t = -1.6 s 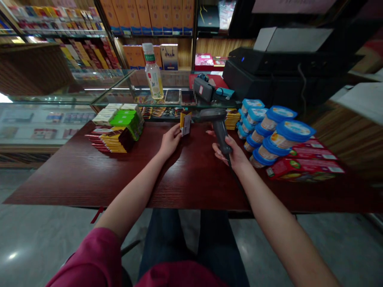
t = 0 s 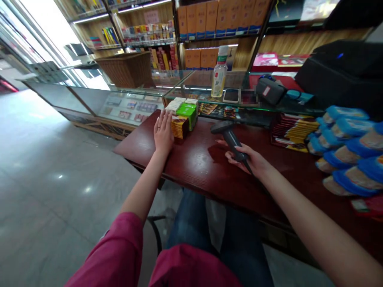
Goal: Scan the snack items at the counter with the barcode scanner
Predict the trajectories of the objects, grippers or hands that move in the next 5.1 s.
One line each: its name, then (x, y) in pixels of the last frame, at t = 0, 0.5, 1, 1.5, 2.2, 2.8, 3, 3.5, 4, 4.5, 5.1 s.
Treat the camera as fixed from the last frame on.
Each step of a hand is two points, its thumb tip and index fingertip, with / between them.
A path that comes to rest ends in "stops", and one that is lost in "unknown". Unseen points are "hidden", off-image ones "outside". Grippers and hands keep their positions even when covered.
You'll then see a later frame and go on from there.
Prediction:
black barcode scanner: (229, 138) (226, 139) (257, 133) (253, 135) (307, 136) (336, 161) (341, 161) (292, 149) (238, 135) (242, 136) (247, 136)
maroon and yellow snack packet: (177, 119) (184, 124) (217, 119) (224, 124) (257, 133) (288, 143) (288, 144) (291, 142) stops
maroon and yellow snack packet: hidden hidden (175, 120) (175, 120) (175, 120) (175, 120) (175, 120) (175, 120) (178, 120) (203, 125) hidden
left hand: (170, 131)/(174, 114) (178, 130)/(182, 125) (215, 121)/(215, 121) (222, 125)/(221, 125) (248, 137)/(253, 133) (283, 148)/(291, 144) (283, 150)/(290, 145) (251, 140)/(266, 130) (171, 130)/(175, 118) (195, 129)/(198, 123) unknown
right hand: (234, 148)/(226, 141) (230, 148)/(223, 139) (257, 147)/(249, 139) (258, 148)/(245, 141) (292, 155)/(304, 137) (321, 182)/(336, 164) (327, 181)/(342, 163) (296, 160)/(281, 152) (244, 151)/(238, 145) (245, 152)/(242, 145) (244, 150)/(242, 147)

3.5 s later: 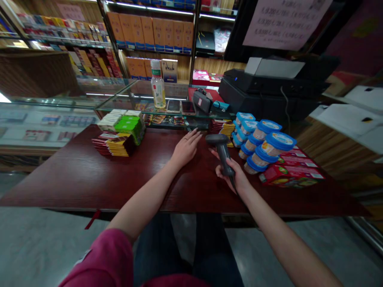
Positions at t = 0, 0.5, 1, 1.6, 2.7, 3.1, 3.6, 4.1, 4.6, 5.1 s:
black barcode scanner: (221, 149) (181, 144) (185, 145) (189, 144) (246, 163) (246, 161) (221, 154) (161, 154) (171, 151) (186, 148)
maroon and yellow snack packet: (113, 136) (118, 137) (148, 139) hidden (223, 142) (226, 142) (223, 141) stops
maroon and yellow snack packet: hidden hidden (114, 140) (114, 140) (114, 140) (114, 140) (114, 140) (118, 142) (126, 142) (164, 135)
left hand: (195, 145)/(204, 135) (110, 150)/(112, 135) (139, 145)/(142, 138) unknown
right hand: (224, 158)/(216, 153) (188, 158)/(183, 154) (190, 159)/(186, 153) (189, 158)/(188, 155) (238, 178)/(242, 171) (239, 177)/(242, 171) (217, 169)/(216, 166) (163, 165)/(162, 162) (171, 165)/(172, 162) (186, 162)/(185, 161)

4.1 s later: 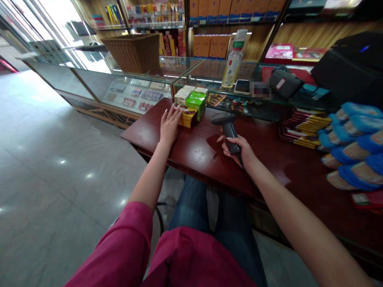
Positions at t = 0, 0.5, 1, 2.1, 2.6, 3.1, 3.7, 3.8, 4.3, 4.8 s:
black barcode scanner: (228, 129) (238, 129) (255, 130) (312, 159) (332, 169) (325, 164) (225, 127) (223, 127) (250, 126) (271, 127)
maroon and yellow snack packet: (186, 113) (195, 114) (225, 115) (270, 119) (301, 135) stops
maroon and yellow snack packet: hidden hidden (185, 111) (185, 111) (185, 111) (185, 111) (186, 113) (187, 113) (211, 120) (239, 108)
left hand: (177, 122)/(184, 110) (185, 118)/(188, 112) (225, 116)/(223, 116) (261, 123)/(266, 119) (291, 138)/(304, 136) (271, 134)/(292, 126) (177, 122)/(181, 108) (180, 121)/(185, 112) (203, 120)/(204, 116) (238, 112)/(235, 112)
right hand: (228, 139)/(225, 137) (235, 141)/(234, 140) (251, 144)/(249, 143) (304, 171)/(304, 164) (321, 180)/(318, 175) (322, 176)/(310, 170) (232, 130)/(218, 130) (229, 129)/(217, 130) (248, 135)/(244, 131) (266, 133)/(261, 132)

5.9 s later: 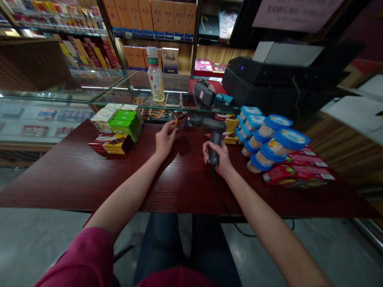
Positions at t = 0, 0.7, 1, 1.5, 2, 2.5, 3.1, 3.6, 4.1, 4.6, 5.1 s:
black barcode scanner: (215, 136) (248, 164) (245, 165) (176, 158) (157, 152) (197, 150) (194, 151) (195, 150) (234, 153) (245, 162) (236, 161)
maroon and yellow snack packet: (181, 122) (228, 133) (226, 133) (226, 133) (226, 133) (226, 133) (226, 133) (226, 133) (226, 133) hidden hidden
maroon and yellow snack packet: (111, 139) (111, 139) (111, 139) (113, 140) (116, 142) (160, 126) (175, 131) (175, 130) (203, 132) (229, 132) (227, 132)
left hand: (177, 130)/(176, 124) (226, 142)/(232, 138) (214, 146)/(227, 137) (116, 151)/(117, 132) (110, 152)/(115, 145) (155, 130)/(154, 129) (172, 134)/(170, 132) (171, 135)/(172, 131) (191, 141)/(200, 133) (224, 140)/(232, 133) (177, 145)/(189, 134)
right hand: (210, 143)/(209, 138) (238, 171)/(240, 164) (235, 173)/(235, 164) (175, 164)/(169, 161) (158, 161)/(153, 154) (192, 160)/(191, 152) (189, 161)/(188, 154) (190, 160)/(188, 154) (223, 160)/(226, 153) (234, 170)/(235, 163) (224, 170)/(227, 160)

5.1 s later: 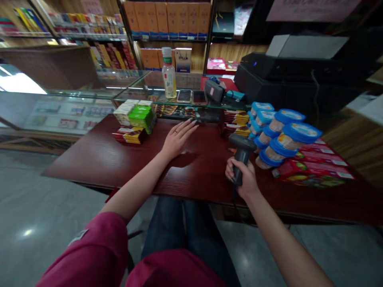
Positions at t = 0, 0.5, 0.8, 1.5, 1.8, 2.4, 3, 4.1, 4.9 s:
black barcode scanner: (242, 152) (176, 141) (177, 140) (210, 134) (209, 134) (222, 134) (255, 154) (166, 143) (186, 139)
maroon and yellow snack packet: (129, 132) (132, 133) (133, 135) (186, 120) (186, 120) (192, 121) (241, 128) (235, 125) (235, 125)
maroon and yellow snack packet: hidden hidden hidden (130, 132) (130, 132) (130, 132) (130, 132) (131, 133) (160, 125)
left hand: (186, 137)/(198, 127) (124, 142)/(128, 128) (125, 140)/(131, 134) (186, 125)/(183, 124) (186, 126)/(182, 125) (188, 127)/(190, 122) (234, 132)/(242, 129) (121, 143)/(125, 128) (158, 130)/(158, 127)
right hand: (229, 160)/(233, 152) (169, 149)/(172, 142) (172, 148)/(174, 143) (204, 142)/(203, 137) (203, 141)/(202, 137) (214, 140)/(216, 135) (245, 158)/(246, 153) (163, 148)/(162, 145) (180, 147)/(183, 141)

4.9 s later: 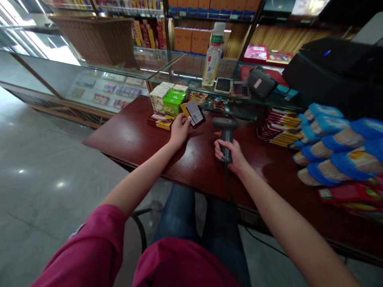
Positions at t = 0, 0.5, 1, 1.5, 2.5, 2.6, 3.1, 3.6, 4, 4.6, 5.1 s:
black barcode scanner: (226, 133) (246, 131) (247, 133) (300, 164) (276, 154) (258, 147) (212, 130) (227, 130) (229, 131) (241, 134) (299, 164)
maroon and yellow snack packet: (193, 113) (214, 111) (215, 114) (257, 115) (281, 126) (281, 126) (281, 126) (281, 126) (281, 126) (281, 126) hidden
maroon and yellow snack packet: (161, 119) (161, 119) (161, 119) (161, 119) (161, 119) (161, 119) (170, 122) (192, 110) (204, 112) (209, 113) (287, 122)
left hand: (191, 118)/(191, 115) (213, 119)/(211, 118) (213, 120)/(212, 119) (248, 121)/(257, 115) (224, 128)/(240, 118) (199, 123)/(211, 111) (161, 127)/(167, 119) (189, 117)/(189, 114) (202, 119)/(201, 117) (204, 120)/(205, 116) (273, 124)/(272, 124)
right hand: (219, 141)/(220, 135) (238, 139)/(235, 133) (239, 140)/(237, 135) (286, 163)/(285, 158) (268, 158)/(261, 152) (252, 151)/(245, 146) (208, 134)/(205, 131) (221, 136)/(220, 134) (222, 136)/(220, 133) (233, 138)/(232, 134) (287, 165)/(283, 159)

